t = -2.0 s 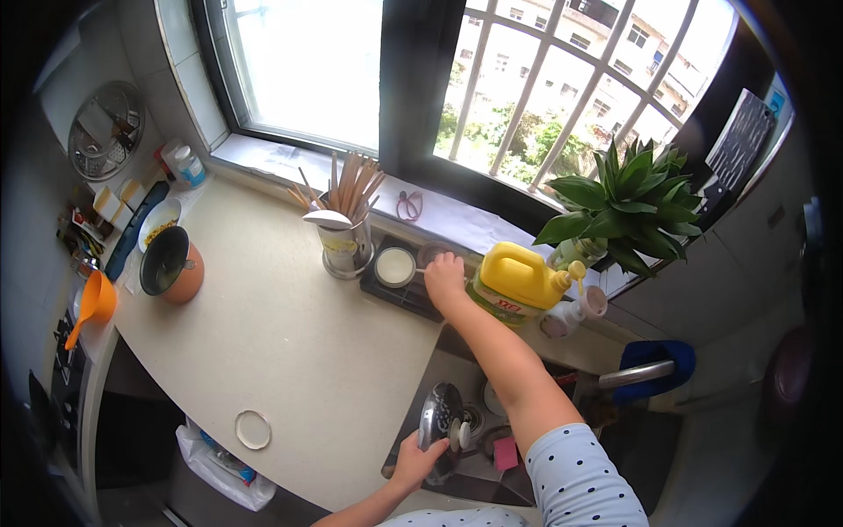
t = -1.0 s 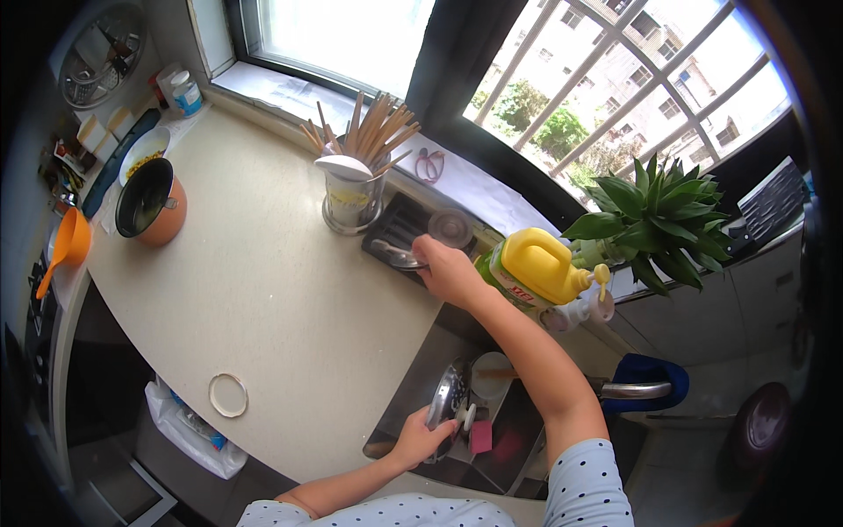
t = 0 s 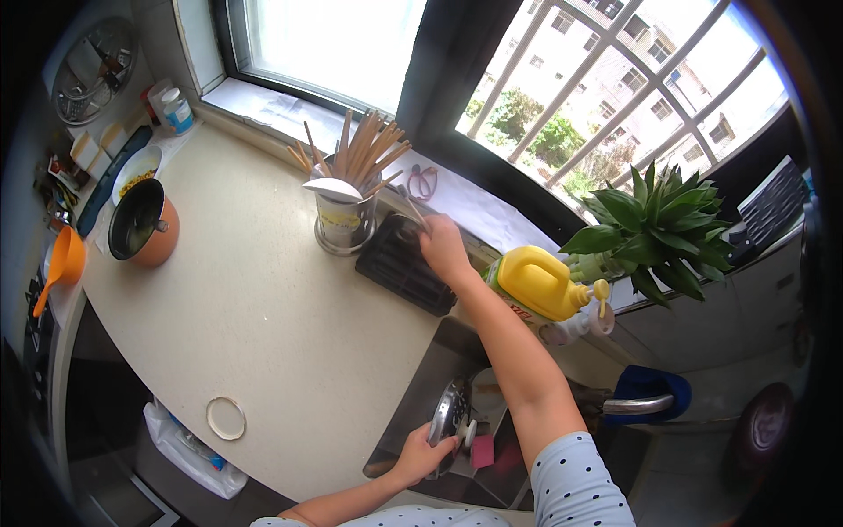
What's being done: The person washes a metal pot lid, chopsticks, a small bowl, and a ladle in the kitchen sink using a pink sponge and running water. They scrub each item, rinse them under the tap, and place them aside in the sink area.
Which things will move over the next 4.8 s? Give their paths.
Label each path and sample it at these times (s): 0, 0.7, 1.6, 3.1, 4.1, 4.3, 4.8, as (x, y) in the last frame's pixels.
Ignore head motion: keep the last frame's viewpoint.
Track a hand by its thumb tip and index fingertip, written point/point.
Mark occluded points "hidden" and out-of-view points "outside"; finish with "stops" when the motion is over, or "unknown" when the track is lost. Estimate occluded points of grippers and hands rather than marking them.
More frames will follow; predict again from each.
metal pot lid with white knob: (450, 422) (475, 425) (513, 491) (515, 464) (505, 458) (503, 461) (505, 476)
beige toothbrush: (416, 212) (525, 417) (551, 509) (546, 481) (544, 469) (559, 467) (583, 442)
left hand: (456, 440)/(454, 432) (459, 446)/(458, 421) (483, 507)/(484, 496) (493, 494)/(491, 480) (482, 495)/(469, 499) (477, 495)/(471, 496) (463, 505)/(471, 489)
right hand: (423, 228)/(424, 220) (536, 441)/(533, 421) (574, 514)/(573, 505) (552, 501)/(560, 486) (548, 495)/(558, 476) (553, 494)/(565, 475) (567, 478)/(576, 456)

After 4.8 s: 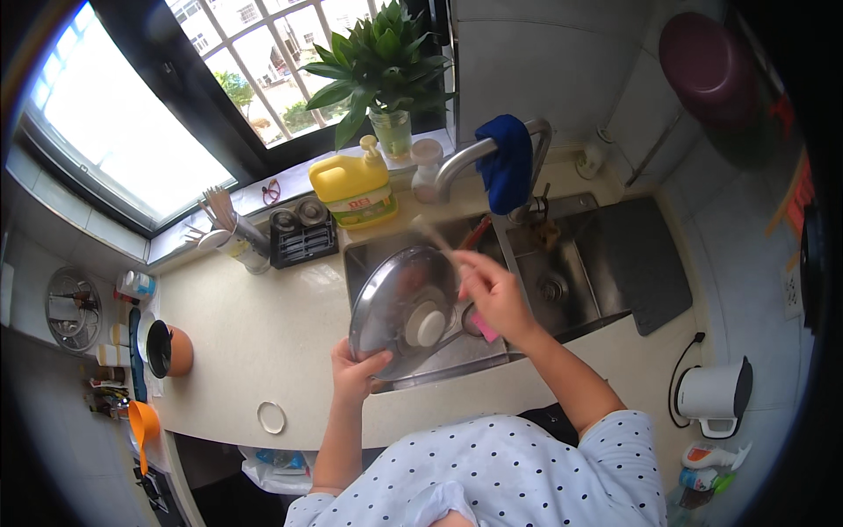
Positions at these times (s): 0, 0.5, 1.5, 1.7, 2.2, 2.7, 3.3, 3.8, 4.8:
metal pot lid with white knob: (404, 312) (419, 314) (407, 313) (402, 322) (403, 322) (403, 326) (391, 319) (362, 311) (375, 274)
beige toothbrush: (440, 242) (469, 259) (395, 316) (416, 280) (440, 248) (431, 254) (428, 248) (470, 288) (461, 309)
left hand: (384, 355)/(382, 338) (389, 349)/(383, 326) (407, 336)/(373, 335) (399, 333)/(383, 330) (366, 337)/(365, 312) (360, 342)/(360, 320) (322, 336)/(333, 307) (269, 329)/(295, 300) (309, 289)/(321, 273)
right hand: (460, 280)/(455, 258) (481, 306)/(474, 273) (467, 302)/(426, 304) (478, 274)/(441, 275) (498, 244)/(469, 238) (492, 249)/(457, 241) (494, 251)/(461, 241) (514, 313)/(497, 290) (494, 348)/(480, 319)

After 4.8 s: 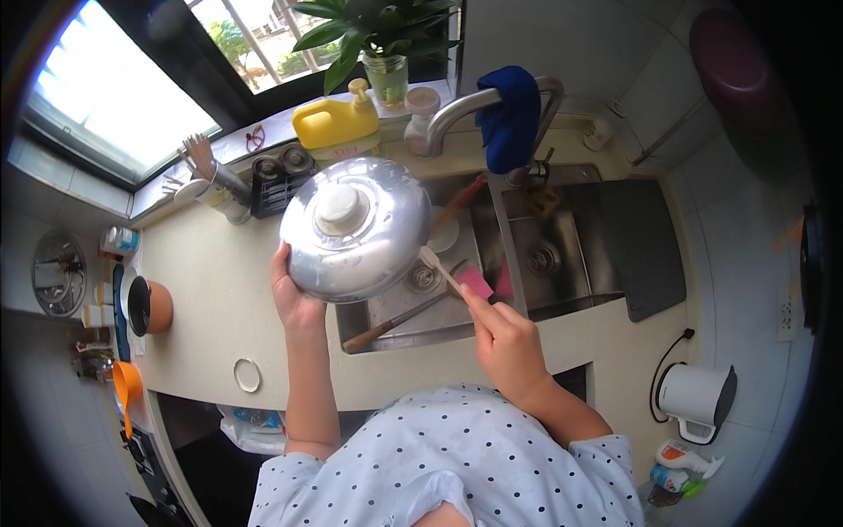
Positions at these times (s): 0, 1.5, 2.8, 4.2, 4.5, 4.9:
metal pot lid with white knob: (356, 229) (374, 242) (360, 251) (382, 267) (373, 275) (380, 276)
beige toothbrush: (445, 274) (446, 315) (395, 275) (417, 282) (427, 289) (414, 291)
left hand: (283, 243)/(297, 226) (292, 244)/(313, 230) (300, 267)/(313, 249) (358, 304)/(362, 286) (354, 314)/(354, 285) (355, 318)/(356, 286)
right hand: (478, 320)/(466, 287) (509, 323)/(476, 312) (448, 301)/(415, 279) (458, 314)/(434, 292) (464, 312)/(438, 292) (455, 313)/(430, 294)

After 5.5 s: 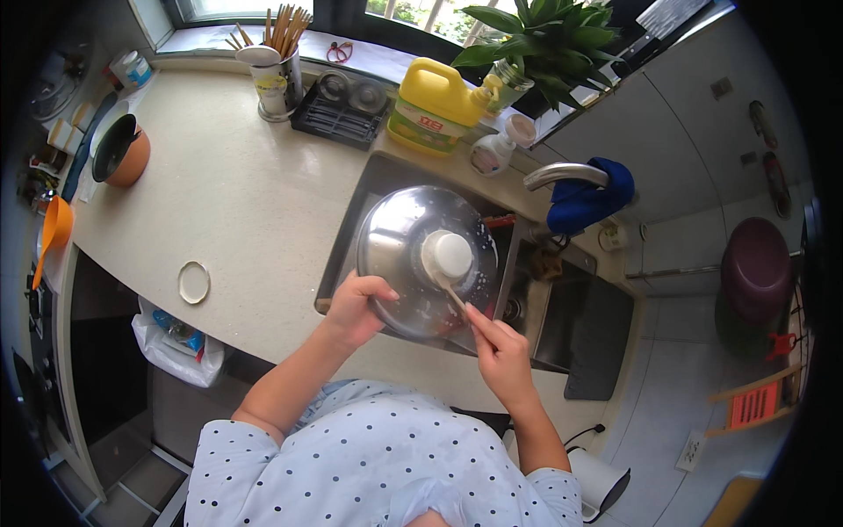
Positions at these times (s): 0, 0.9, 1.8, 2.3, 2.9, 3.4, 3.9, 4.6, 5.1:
metal pot lid with white knob: (428, 262) (417, 254) (435, 259) (447, 281) (448, 295) (448, 310) (449, 297) (440, 281) (443, 278)
beige toothbrush: (454, 298) (436, 295) (490, 300) (489, 304) (509, 328) (493, 322) (459, 315) (490, 286) (452, 288)
left hand: (390, 291)/(397, 265) (393, 294)/(400, 257) (359, 312)/(387, 265) (365, 327)/(400, 277) (360, 331)/(396, 283) (399, 329)/(418, 293) (408, 308)/(428, 278) (406, 285)/(427, 262) (411, 281)/(430, 261)
right hand: (475, 326)/(469, 301) (457, 337)/(452, 311) (509, 345)/(507, 315) (525, 340)/(513, 316) (548, 355)/(533, 335) (541, 345)/(515, 327) (525, 317)/(495, 305) (538, 290)/(510, 278) (515, 279)/(484, 271)

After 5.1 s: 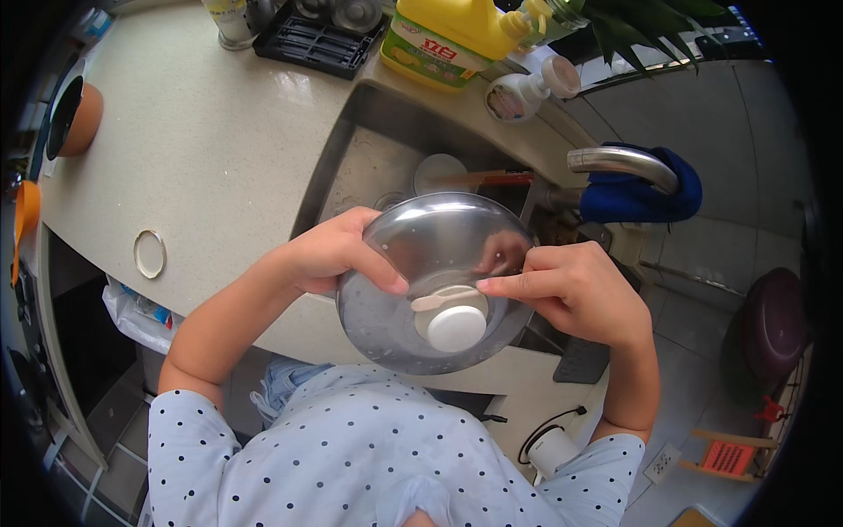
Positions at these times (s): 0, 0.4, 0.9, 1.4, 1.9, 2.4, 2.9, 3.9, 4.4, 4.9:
metal pot lid with white knob: (439, 283) (431, 299) (426, 306) (405, 257) (404, 232) (395, 235) (391, 234) (406, 248) (410, 262) (399, 246)
beige toothbrush: (450, 296) (479, 302) (459, 306) (471, 266) (450, 263) (414, 279) (454, 274) (464, 265) (474, 270) (465, 313)
left hand: (394, 288)/(424, 253) (386, 303)/(420, 264) (380, 305)/(411, 265) (318, 245)/(355, 211) (323, 239)/(351, 213) (343, 267)/(355, 219) (344, 271)/(354, 217) (365, 285)/(369, 229) (376, 296)/(382, 240) (397, 320)/(395, 298)
right hand: (535, 294)/(497, 284) (551, 304)/(515, 294) (538, 312)/(503, 301) (509, 319)/(500, 276) (458, 324)/(466, 280) (447, 334)/(438, 299) (462, 333)/(468, 298) (474, 323)/(483, 288) (475, 318)/(481, 286) (468, 355)/(475, 325)

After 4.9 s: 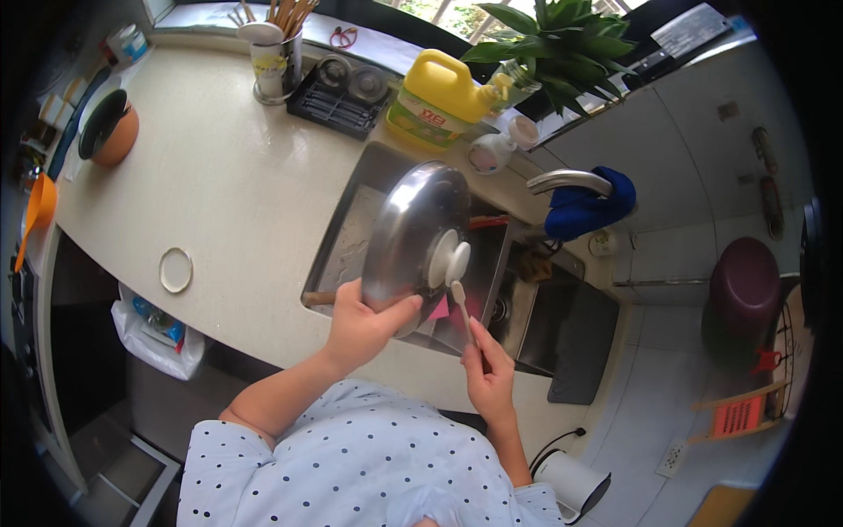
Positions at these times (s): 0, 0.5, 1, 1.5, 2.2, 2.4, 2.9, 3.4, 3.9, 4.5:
metal pot lid with white knob: (416, 245) (394, 240) (383, 237) (384, 240) (384, 241) (401, 252) (377, 245) (375, 247) (388, 256) (404, 280)
beige toothbrush: (464, 310) (430, 276) (421, 263) (418, 262) (424, 278) (435, 272) (417, 284) (407, 294) (421, 282) (445, 296)
left hand: (415, 300)/(413, 286) (418, 297)/(420, 290) (412, 288)/(416, 296) (412, 289)/(414, 288) (415, 299)/(415, 311) (420, 311)/(420, 321) (408, 300)/(409, 303) (403, 298)/(406, 299) (407, 302)/(406, 301) (408, 293)/(407, 274)
right hand: (469, 346)/(472, 318) (438, 326)/(441, 291) (427, 318)/(432, 280) (427, 315)/(429, 276) (433, 322)/(418, 334) (435, 317)/(423, 339) (428, 325)/(422, 353) (418, 329)/(413, 356) (429, 319)/(424, 346) (460, 324)/(463, 325)

